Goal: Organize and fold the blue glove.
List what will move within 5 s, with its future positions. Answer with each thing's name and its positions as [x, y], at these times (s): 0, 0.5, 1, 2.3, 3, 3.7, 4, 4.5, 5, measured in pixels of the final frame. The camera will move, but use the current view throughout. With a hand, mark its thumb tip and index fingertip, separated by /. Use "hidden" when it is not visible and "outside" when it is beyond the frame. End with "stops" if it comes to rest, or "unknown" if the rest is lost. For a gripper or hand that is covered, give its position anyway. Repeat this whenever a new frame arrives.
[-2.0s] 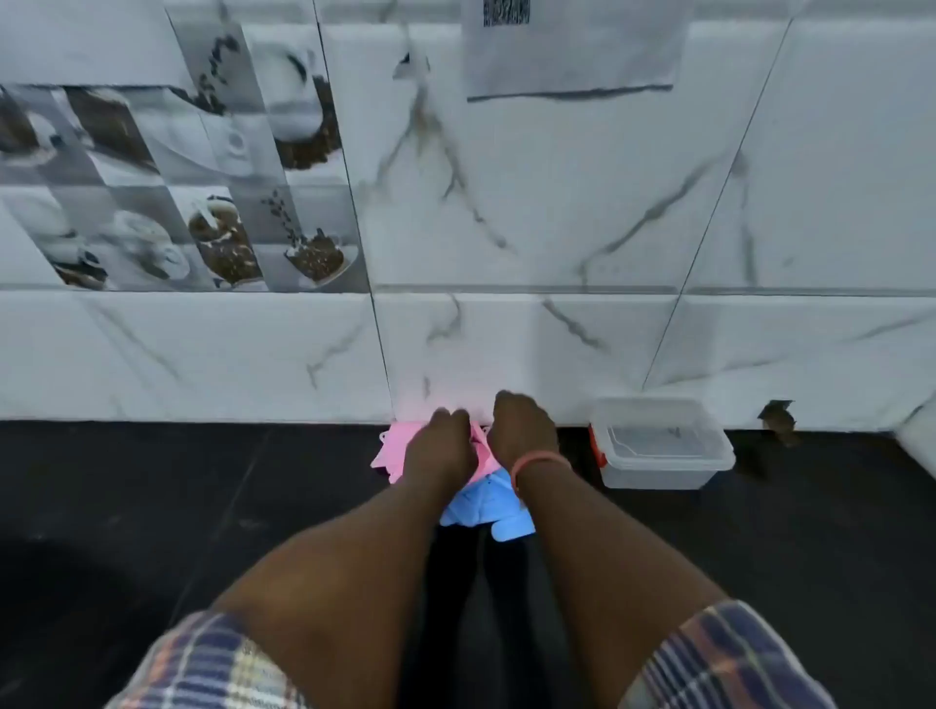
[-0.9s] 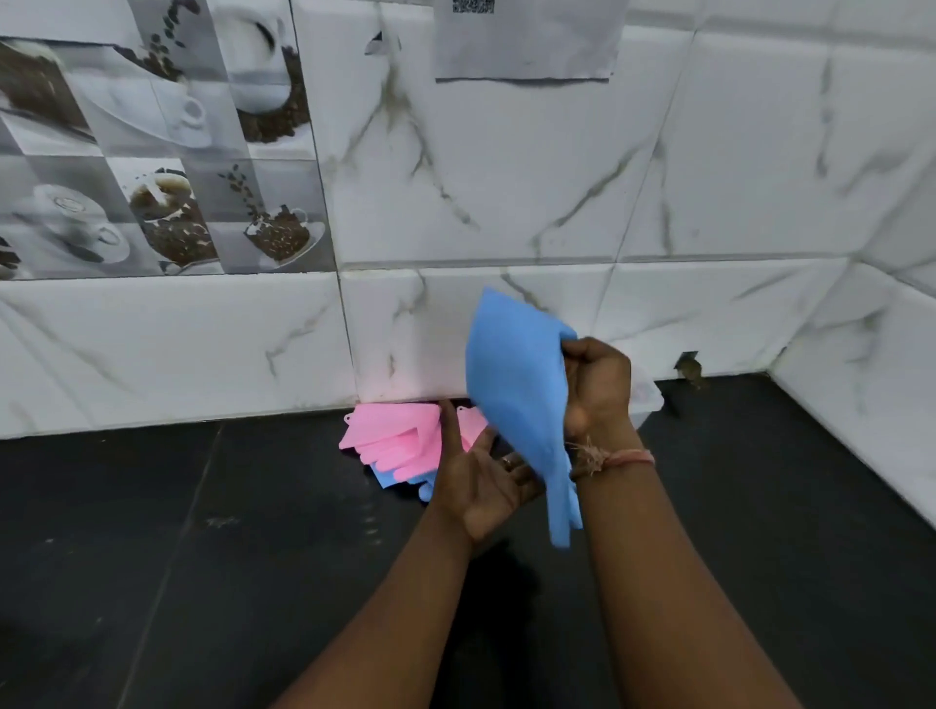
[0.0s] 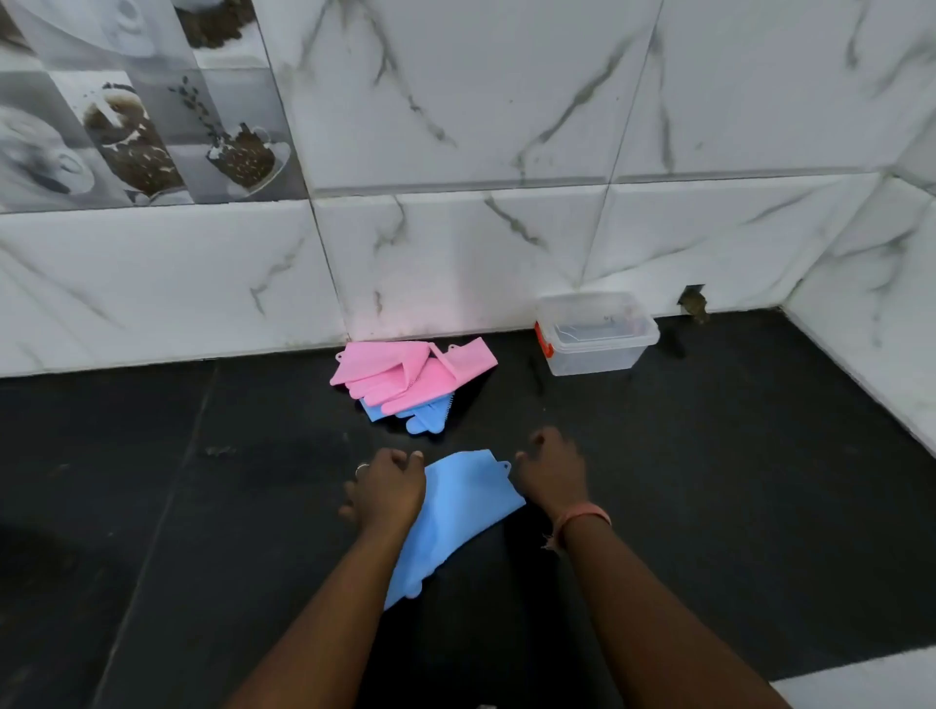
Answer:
blue silicone glove: [456, 509] [473, 510] [473, 510] [435, 517] [448, 478] [458, 544] [461, 548] [470, 558] [470, 558]
blue silicone glove: [417, 414] [419, 395] [516, 438] [632, 483] [632, 483] [632, 483] [632, 483] [596, 481] [476, 578]
left hand: [416, 453]/[410, 466] [411, 448]/[419, 452] [513, 408]/[533, 422] [448, 548]/[463, 529] [406, 413]/[453, 424] [423, 517]/[399, 479] [419, 518]/[411, 484] [454, 513]/[460, 503] [435, 477]/[463, 477]
right hand: [518, 456]/[529, 445] [443, 383]/[440, 386] [571, 413]/[583, 462] [460, 495]/[484, 476] [478, 510]/[471, 494] [485, 507]/[495, 501] [521, 485]/[535, 492] [605, 432]/[603, 429] [481, 508]/[467, 529]

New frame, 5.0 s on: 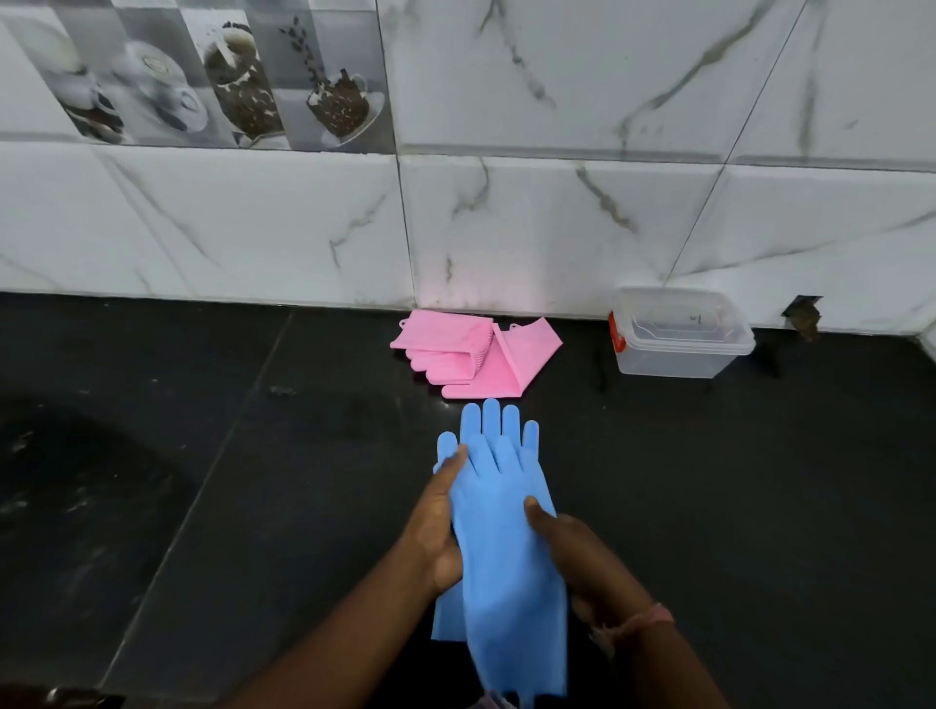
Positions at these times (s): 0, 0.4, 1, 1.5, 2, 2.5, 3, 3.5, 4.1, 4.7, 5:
blue silicone glove: [490, 424] [440, 600] [489, 520] stops
blue silicone glove: [506, 563] [495, 537] [489, 520] [491, 514] [492, 521] [490, 518] [489, 517] [490, 518] [489, 500] [490, 518] [491, 517]
left hand: [478, 451]/[508, 458] [476, 469]/[481, 461] [473, 461]/[465, 443] [471, 453]/[458, 438] [448, 496]/[431, 470] [465, 569]/[441, 568] [450, 564]/[437, 566] [449, 579]/[431, 559] [486, 531]/[478, 480] [438, 532]/[455, 519] [456, 526]/[455, 524]
right hand: [521, 493]/[504, 511] [516, 485]/[506, 494] [515, 455]/[513, 448] [515, 446]/[515, 444] [532, 493]/[541, 488] [524, 561]/[538, 557] [526, 574]/[547, 578] [526, 584]/[554, 566] [497, 518]/[507, 470] [557, 544]/[526, 527] [548, 545]/[526, 533]

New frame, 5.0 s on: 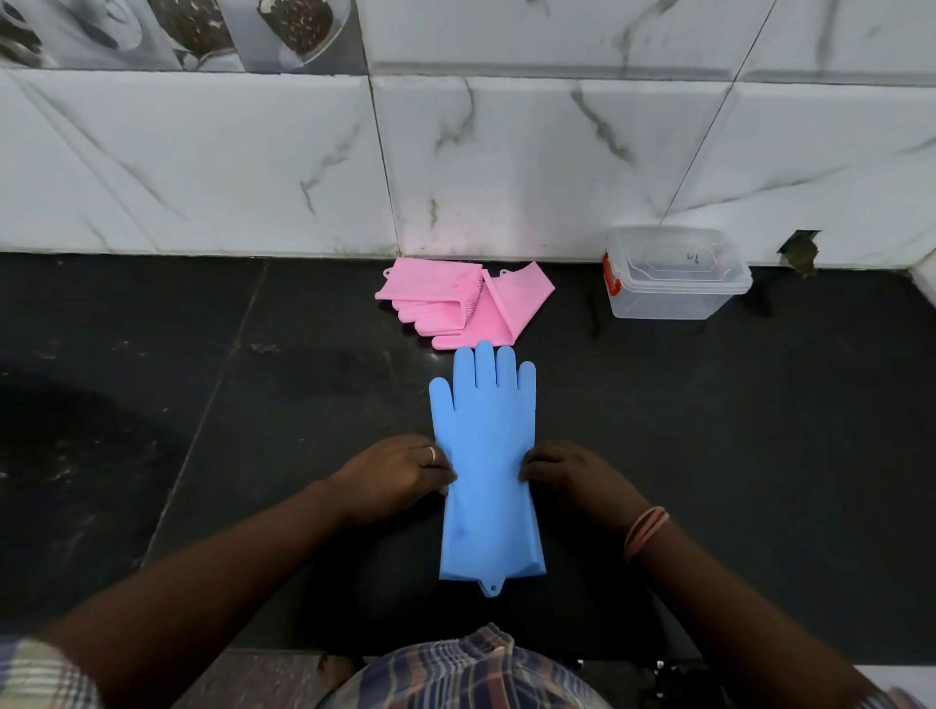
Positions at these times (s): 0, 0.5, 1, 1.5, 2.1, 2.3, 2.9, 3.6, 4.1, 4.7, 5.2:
blue silicone glove: [487, 465] [486, 404] [486, 404] [488, 406] [489, 398] [485, 400] [487, 409] [495, 429] [497, 333] [520, 418] [515, 428]
blue silicone glove: [487, 465] [485, 353] [486, 353] [487, 356] [484, 349] [484, 350] [486, 355] [465, 378] [508, 343] [531, 454] [537, 459]
left hand: [453, 476]/[452, 473] [443, 434]/[428, 458] [438, 430]/[430, 455] [459, 398]/[443, 420] [457, 381]/[446, 394] [460, 380]/[437, 372] [462, 385]/[448, 387] [481, 425]/[475, 422] [492, 381]/[489, 371] [482, 441]/[485, 414] [476, 437]/[461, 406]
right hand: [544, 489]/[523, 479] [530, 436]/[541, 449] [532, 409]/[527, 426] [520, 408]/[535, 402] [527, 390]/[538, 408] [521, 386]/[534, 388] [512, 386]/[521, 388] [497, 393]/[498, 386] [510, 348]/[502, 342] [552, 404]/[552, 406] [562, 399]/[583, 384]

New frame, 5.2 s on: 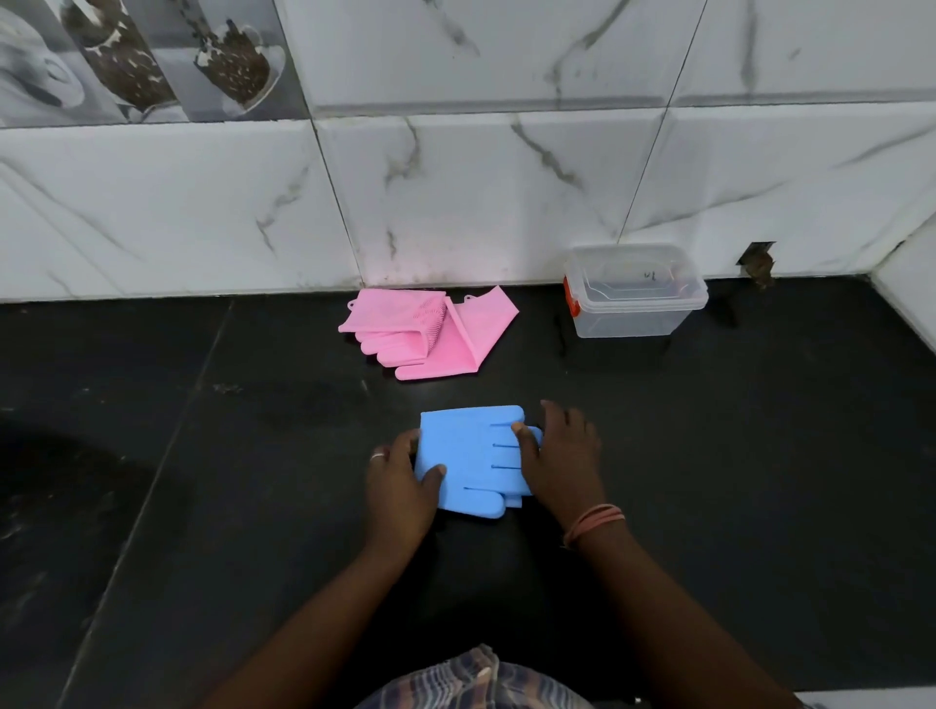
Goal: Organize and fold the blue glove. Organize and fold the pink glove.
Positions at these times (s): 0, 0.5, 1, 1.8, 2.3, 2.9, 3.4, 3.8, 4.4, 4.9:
blue silicone glove: [472, 459] [465, 455] [467, 462] [658, 426] [648, 408] stops
blue silicone glove: [500, 488] hidden hidden [672, 454] hidden hidden hidden hidden hidden hidden
pink silicone glove: [469, 336] [469, 336] [469, 336] [469, 336] [469, 336] [462, 328] [502, 438] [439, 485] [472, 512] [488, 509]
left hand: [438, 468]/[422, 437] [451, 470]/[445, 436] [460, 442]/[447, 440] [626, 406]/[621, 409] [557, 387]/[547, 381] [443, 409]/[445, 402] [388, 392]/[434, 393] [372, 487]/[384, 473] [418, 556]/[418, 553] [466, 450]/[452, 455]
right hand: [522, 425]/[545, 408] [489, 456]/[515, 414] [493, 450]/[517, 408] [695, 420]/[680, 410] [681, 372]/[713, 361] [489, 329]/[479, 331] [471, 376]/[461, 384] [438, 436]/[461, 413] [520, 452]/[503, 414] [523, 462]/[553, 452]

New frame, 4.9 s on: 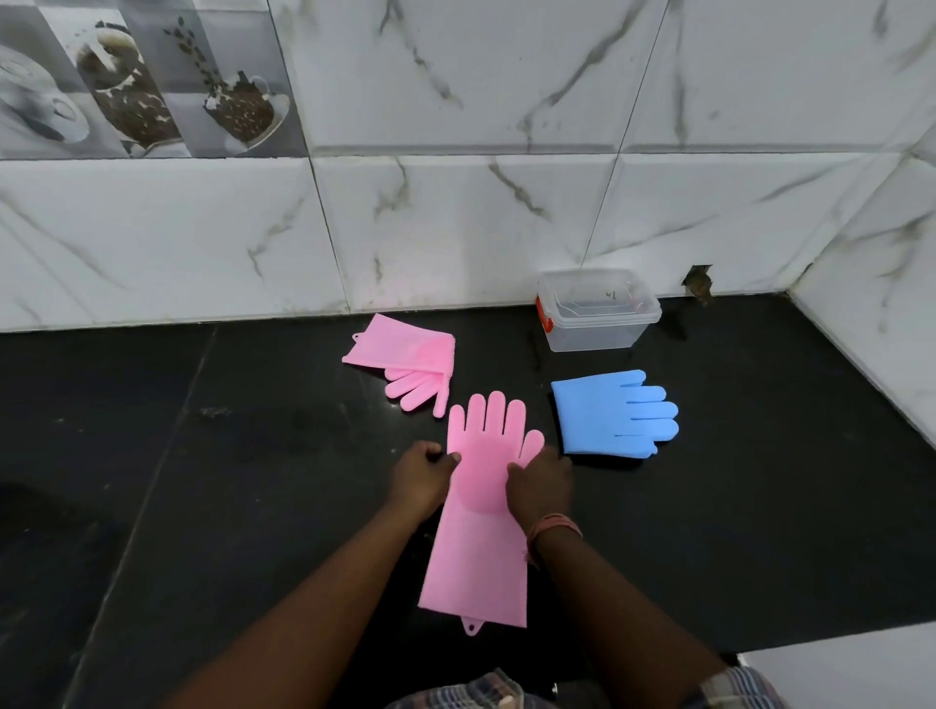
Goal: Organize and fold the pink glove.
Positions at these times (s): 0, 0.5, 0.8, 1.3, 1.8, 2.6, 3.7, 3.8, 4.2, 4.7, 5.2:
pink silicone glove: [483, 512] [505, 516] [497, 518] [497, 518] [497, 518] [497, 518] [497, 518] [497, 518] [462, 582] [496, 503] [495, 506]
pink silicone glove: [409, 355] [409, 355] [409, 355] [409, 355] [409, 355] [475, 365] [508, 508] [509, 511] [501, 509] [496, 500] [496, 502]
left hand: [460, 457]/[446, 463] [463, 469]/[440, 478] [467, 460]/[459, 425] [490, 444]/[484, 417] [465, 437]/[450, 411] [408, 426]/[416, 406] [486, 472]/[484, 433] [484, 469]/[481, 434] [472, 445]/[464, 433] [466, 436]/[459, 424] [455, 447]/[445, 432]
right hand: [512, 466]/[538, 455] [519, 439]/[527, 422] [494, 454]/[502, 420] [473, 464]/[489, 417] [451, 410]/[455, 390] [463, 352]/[463, 360] [511, 454]/[522, 441] [514, 442]/[528, 422] [508, 445]/[520, 418] [508, 435]/[519, 411] [511, 435]/[536, 408]

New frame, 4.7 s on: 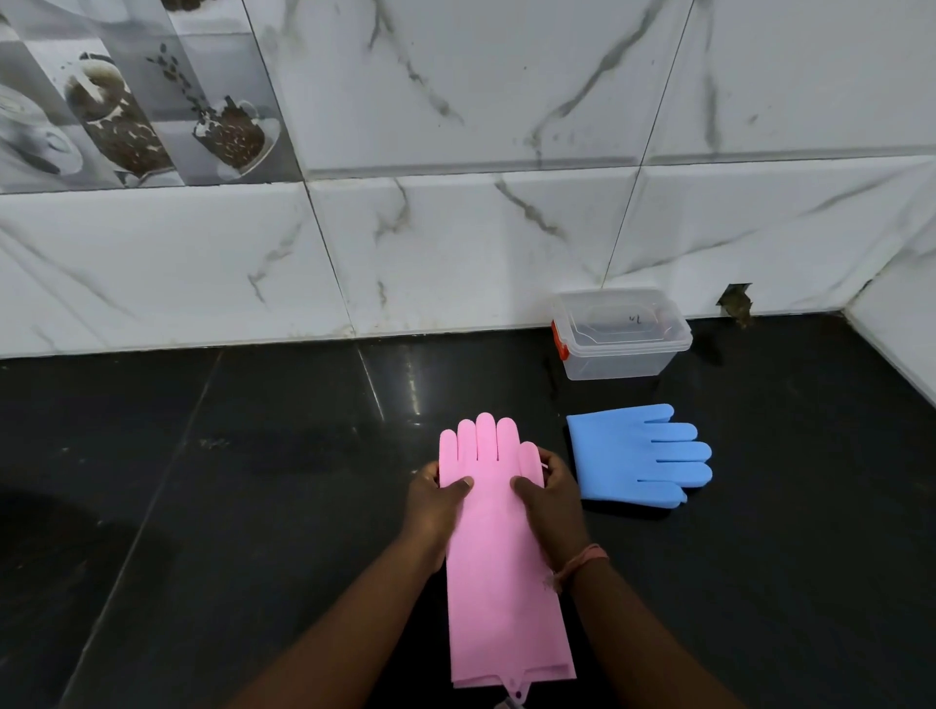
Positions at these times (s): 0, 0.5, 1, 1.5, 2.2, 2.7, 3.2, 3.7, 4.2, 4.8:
left hand: [469, 478]/[462, 463] [457, 489]/[448, 471] [460, 526]/[444, 484] [474, 611]/[454, 620] [463, 606]/[447, 614] [472, 598]/[440, 594] [473, 518]/[470, 480] [485, 489]/[462, 451] [485, 488]/[468, 452] [503, 491]/[483, 444]
right hand: [515, 478]/[528, 450] [518, 479]/[548, 447] [537, 520]/[544, 512] [544, 584]/[557, 587] [543, 597]/[558, 608] [544, 569]/[559, 570] [517, 512]/[534, 475] [541, 466]/[548, 456] [532, 459]/[538, 450] [519, 427]/[521, 426]

